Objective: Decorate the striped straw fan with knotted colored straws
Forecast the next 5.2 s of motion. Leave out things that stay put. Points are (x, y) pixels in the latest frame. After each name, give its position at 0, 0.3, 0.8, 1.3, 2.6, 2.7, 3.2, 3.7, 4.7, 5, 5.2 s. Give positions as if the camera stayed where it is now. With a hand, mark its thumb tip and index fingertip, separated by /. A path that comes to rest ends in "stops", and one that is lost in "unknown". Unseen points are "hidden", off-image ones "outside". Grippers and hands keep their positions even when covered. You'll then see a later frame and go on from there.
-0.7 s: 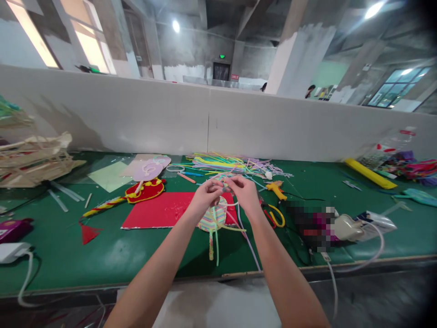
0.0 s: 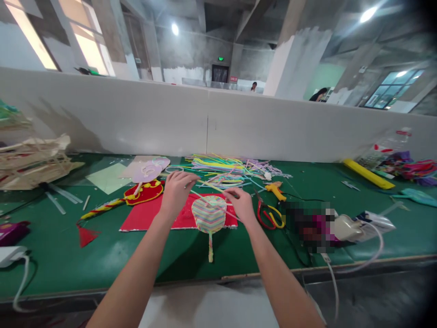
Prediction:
long yellow pipe-cleaner straw: (217, 189) (195, 154) (199, 159) (198, 164) (226, 177) (223, 173) (222, 169) (245, 170) (239, 164) (258, 188) (237, 182)
pale green pipe-cleaner straw: (208, 202) (194, 182) (197, 186) (178, 213) (175, 210) stops
left hand: (195, 181)/(201, 179) (201, 191)/(204, 185) (207, 205)/(214, 201) (210, 204)/(215, 205) (211, 201)/(211, 201) (212, 201)/(212, 201) (211, 203)/(210, 203) (212, 200)/(217, 206) (213, 200)/(210, 209) stops
right hand: (226, 192)/(226, 193) (220, 186)/(220, 187) (224, 189)/(224, 190) (223, 190)/(223, 191) (217, 193)/(217, 196) stops

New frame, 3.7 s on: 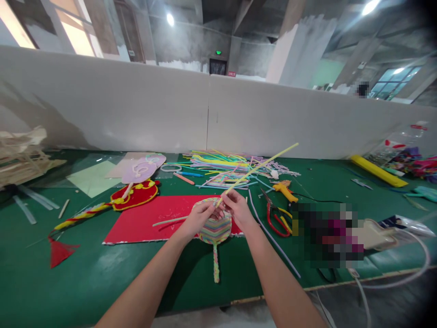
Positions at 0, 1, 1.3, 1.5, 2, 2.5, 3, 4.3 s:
long yellow pipe-cleaner straw: (256, 169) (249, 161) (272, 190) (246, 182) (241, 169) (260, 198) (242, 256) (253, 253)
left hand: (217, 205)/(223, 212) (218, 204)/(214, 215) (213, 200)/(211, 212) (214, 203)/(215, 213) (222, 213)/(220, 219) (211, 199)/(211, 203) (211, 203)/(210, 206) (210, 210)/(211, 212)
right hand: (223, 196)/(224, 198) (220, 198)/(221, 200) (220, 198)/(219, 198) (222, 196)/(220, 197) (222, 198)/(221, 199) (223, 195)/(220, 198) (220, 199)/(214, 196) (217, 209)/(218, 215)

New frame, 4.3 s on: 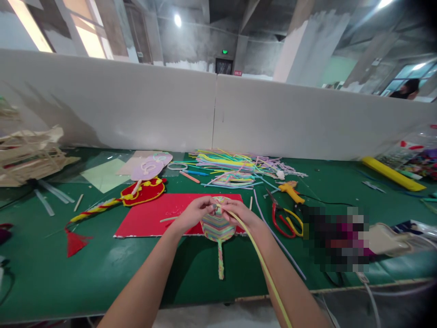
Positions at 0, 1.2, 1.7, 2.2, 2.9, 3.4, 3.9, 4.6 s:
long yellow pipe-cleaner straw: (258, 252) (256, 253) (230, 257) (253, 250) (229, 255) (266, 243) (268, 231) (242, 254)
left hand: (216, 208)/(217, 210) (217, 208)/(218, 213) (214, 199)/(211, 204) (215, 204)/(216, 210) (213, 197)/(211, 203) (213, 198)/(212, 206) (217, 205)/(215, 209) (216, 199)/(214, 203)
right hand: (222, 207)/(223, 213) (223, 207)/(224, 213) (215, 205)/(216, 210) (221, 208)/(223, 214) (216, 205)/(215, 210) (226, 208)/(231, 213) (226, 208)/(232, 213) (219, 207)/(223, 213)

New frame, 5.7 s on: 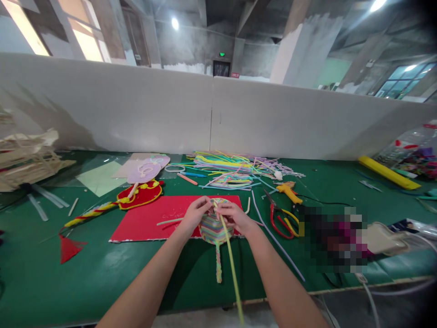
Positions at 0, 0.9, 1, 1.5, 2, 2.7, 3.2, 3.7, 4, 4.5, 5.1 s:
long yellow pipe-cleaner straw: (231, 255) (227, 254) (219, 257) (260, 219) (234, 252) (250, 243) (239, 250) (258, 240) (256, 222) (236, 246) (236, 229)
left hand: (214, 203)/(211, 208) (210, 200)/(208, 206) (210, 199)/(208, 205) (221, 216)/(220, 221) (212, 201)/(210, 209) (217, 208)/(215, 215) (210, 198)/(209, 206) (212, 200)/(212, 208) (216, 209)/(216, 214) (210, 200)/(207, 207) (203, 198)/(206, 199)
right hand: (216, 210)/(219, 218) (213, 206)/(213, 214) (212, 205)/(212, 214) (225, 214)/(237, 219) (214, 205)/(215, 216) (221, 207)/(231, 220) (215, 206)/(216, 217) (220, 208)/(228, 221) (225, 213)/(237, 221) (214, 209)/(218, 219) (232, 191)/(233, 200)

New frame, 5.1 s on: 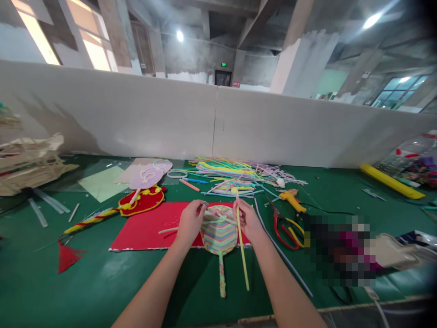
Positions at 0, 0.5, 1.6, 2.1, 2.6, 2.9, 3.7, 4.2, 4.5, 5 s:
long yellow pipe-cleaner straw: (241, 239) (237, 248) (241, 250) (260, 234) (244, 256) (220, 258) (260, 232) (254, 241) (243, 249) (228, 259)
left hand: (207, 205)/(209, 206) (212, 215)/(216, 212) (219, 213)/(218, 202) (217, 214)/(222, 213) (217, 209)/(214, 214) (215, 206)/(213, 211) (221, 219)/(221, 222) (218, 213)/(215, 217) (214, 207)/(213, 210) (216, 208)/(214, 210)
right hand: (236, 199)/(237, 208) (227, 206)/(228, 217) (223, 212)/(225, 222) (227, 217)/(239, 225) (221, 216)/(225, 226) (216, 214)/(216, 222) (224, 215)/(233, 227) (225, 215)/(225, 222) (218, 216)/(218, 224) (216, 217)/(218, 227)

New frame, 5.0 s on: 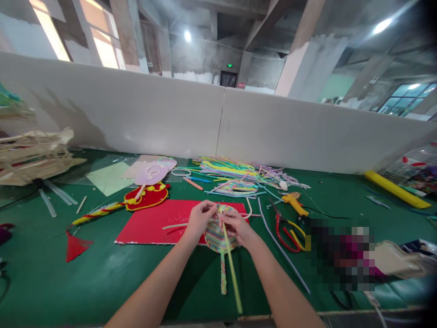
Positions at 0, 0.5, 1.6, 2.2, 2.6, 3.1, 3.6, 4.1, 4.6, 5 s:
long yellow pipe-cleaner straw: (230, 257) (266, 244) (223, 253) (238, 246) (262, 235) (244, 244) (222, 250) (232, 239) (249, 205) (249, 207)
left hand: (219, 206)/(218, 209) (225, 217)/(226, 220) (220, 205)/(216, 210) (220, 204)/(219, 210) (224, 214)/(223, 213) (218, 208)/(216, 211) (218, 204)/(215, 210) (213, 200)/(216, 205) (218, 218)/(219, 212) (219, 209)/(219, 206)
right hand: (220, 215)/(221, 225) (229, 217)/(239, 229) (218, 214)/(217, 224) (223, 209)/(224, 224) (226, 211)/(235, 226) (224, 212)/(225, 223) (218, 215)/(216, 224) (226, 209)/(224, 211) (252, 211)/(250, 210) (252, 215)/(249, 212)

